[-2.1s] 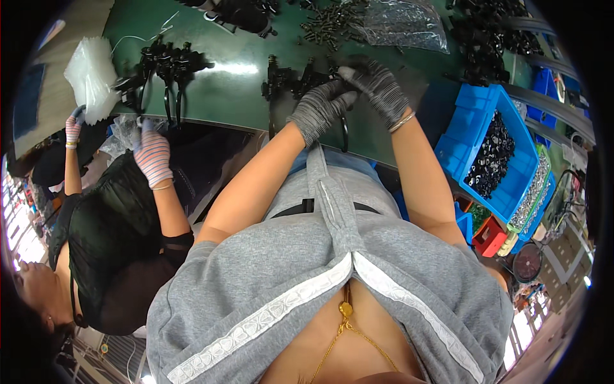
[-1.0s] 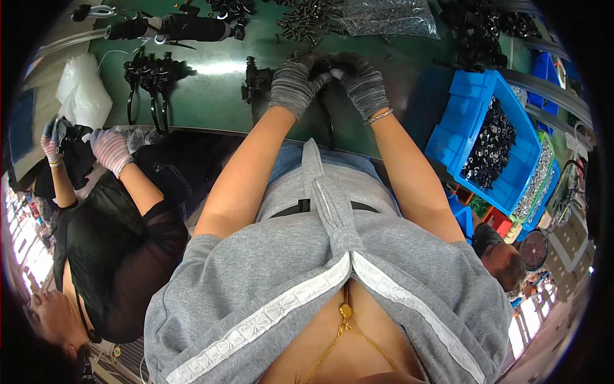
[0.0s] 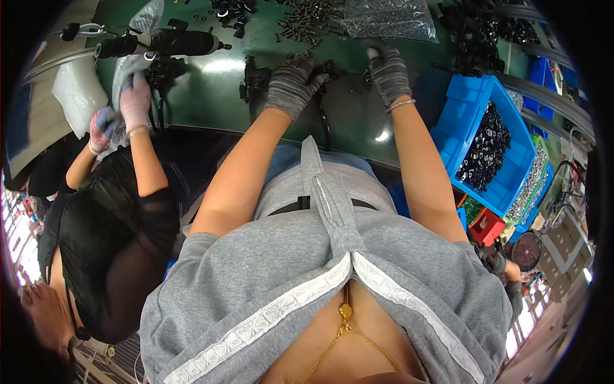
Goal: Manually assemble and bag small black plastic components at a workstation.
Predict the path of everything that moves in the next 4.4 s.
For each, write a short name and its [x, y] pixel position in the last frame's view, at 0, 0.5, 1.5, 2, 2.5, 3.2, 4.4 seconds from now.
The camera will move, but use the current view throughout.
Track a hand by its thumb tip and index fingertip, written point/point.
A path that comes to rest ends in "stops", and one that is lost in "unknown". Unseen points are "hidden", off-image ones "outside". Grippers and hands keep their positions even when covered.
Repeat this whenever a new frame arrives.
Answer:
right hand: [370, 51]/[369, 44] [341, 71]/[337, 63] [337, 74]/[338, 66] [339, 68]/[344, 61] [332, 74]/[338, 71] [332, 72]/[341, 70] [338, 71]/[342, 65]

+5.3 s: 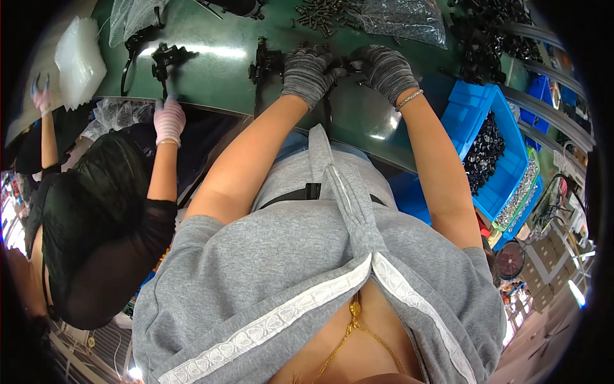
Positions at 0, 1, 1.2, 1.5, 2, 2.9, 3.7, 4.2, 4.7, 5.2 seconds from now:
right hand: [355, 64]/[354, 58] [355, 63]/[355, 59] [355, 70]/[352, 60] [349, 63]/[350, 55] [354, 60]/[357, 58] [383, 55]/[389, 59] [338, 58]/[337, 50] [339, 71]/[339, 60] [336, 74]/[334, 64] [339, 53]/[351, 53]

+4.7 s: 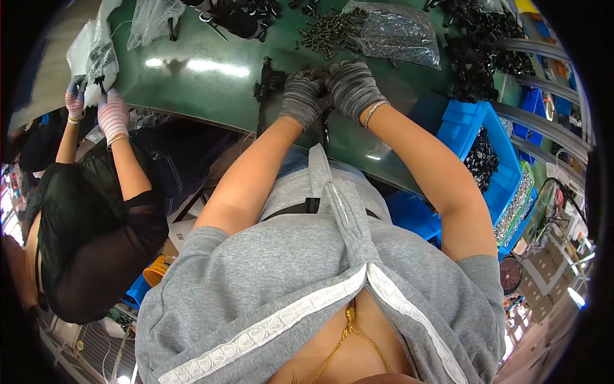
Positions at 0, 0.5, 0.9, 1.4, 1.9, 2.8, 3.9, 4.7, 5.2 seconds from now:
black brake lever assembly: hidden hidden hidden [303, 82] [305, 89] [291, 92] [294, 85] [290, 82] [295, 86]
left hand: [334, 99]/[325, 79] [337, 98]/[327, 80] [334, 96]/[325, 82] [312, 103]/[313, 79] [298, 106]/[308, 83] [290, 109]/[286, 84] [295, 96]/[291, 82] [293, 92]/[289, 79] [293, 88]/[294, 69]
right hand: [335, 95]/[333, 86] [338, 75]/[349, 75] [338, 91]/[340, 83] [345, 83]/[352, 66] [338, 98]/[342, 79] [315, 15]/[315, 2] [306, 79]/[292, 67] [300, 84]/[296, 72] [301, 92]/[305, 79]

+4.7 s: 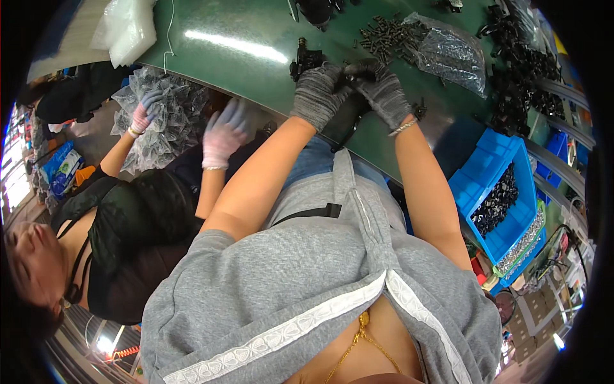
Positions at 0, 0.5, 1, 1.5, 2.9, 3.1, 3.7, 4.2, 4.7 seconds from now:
right hand: [353, 84]/[351, 70] [352, 92]/[357, 80] [359, 97]/[363, 86] [402, 117]/[409, 108] [354, 101]/[357, 92] [356, 105]/[357, 91] [354, 94]/[365, 102] [347, 96]/[355, 100] [428, 88]/[431, 83]

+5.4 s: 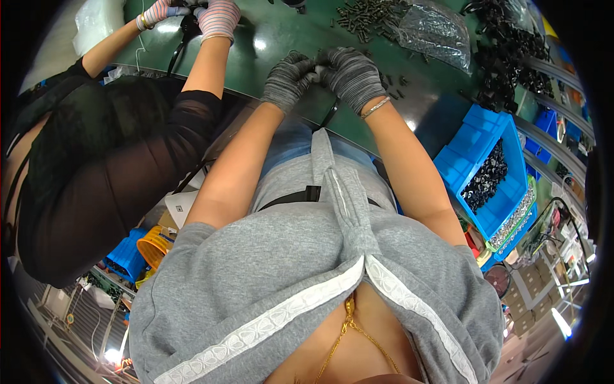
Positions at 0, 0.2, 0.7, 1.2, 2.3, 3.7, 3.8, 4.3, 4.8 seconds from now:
black brake lever assembly: [316, 69] [316, 68] [314, 70] [317, 69] [319, 71] [242, 35] stops
black brake lever assembly: hidden hidden hidden hidden hidden outside outside outside [338, 67]
black brake lever assembly: hidden hidden hidden hidden hidden hidden hidden outside [371, 60]
left hand: [317, 80]/[316, 65] [315, 80]/[315, 65] [314, 76]/[313, 65] [314, 77]/[315, 62] [317, 79]/[318, 63] [327, 96]/[330, 78] [328, 98]/[331, 79] [327, 95]/[332, 77] [306, 63]/[330, 76]
right hand: [315, 69]/[319, 61] [319, 76]/[322, 65] [317, 68]/[322, 62] [317, 61]/[331, 60] [323, 75]/[330, 72] outside outside outside [394, 70]/[390, 66]

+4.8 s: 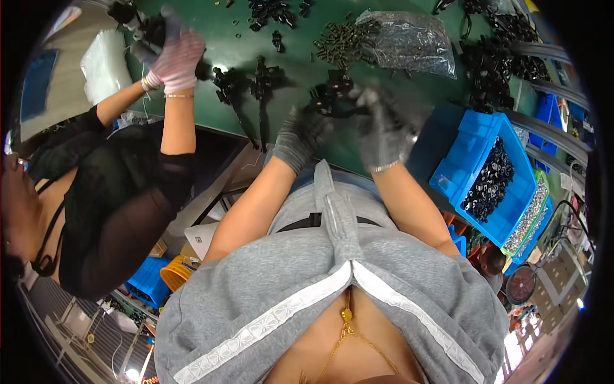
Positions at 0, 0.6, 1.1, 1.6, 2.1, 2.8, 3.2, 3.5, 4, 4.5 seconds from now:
black brake lever assembly: [324, 99] [312, 95] [313, 95] [307, 97] [310, 103] [306, 94] [306, 93] [307, 92] [307, 98] [308, 98]
black brake lever assembly: [345, 92] [354, 107] [336, 92] [335, 99] [332, 105] stops
left hand: [293, 100]/[320, 108] [309, 94]/[305, 87] [309, 109]/[310, 88] [312, 108]/[304, 81] [321, 116]/[311, 88] [314, 103]/[307, 85] [312, 101]/[307, 86] [310, 101]/[306, 85] [309, 107]/[304, 93] [309, 108]/[304, 93]
right hand: [372, 96]/[368, 93] [345, 139]/[345, 129] [322, 111]/[327, 108] [324, 130]/[333, 125] [276, 48]/[275, 33] [313, 93]/[314, 86] [382, 85]/[387, 81] [387, 104]/[393, 97] [364, 92]/[362, 83] [325, 101]/[325, 90]

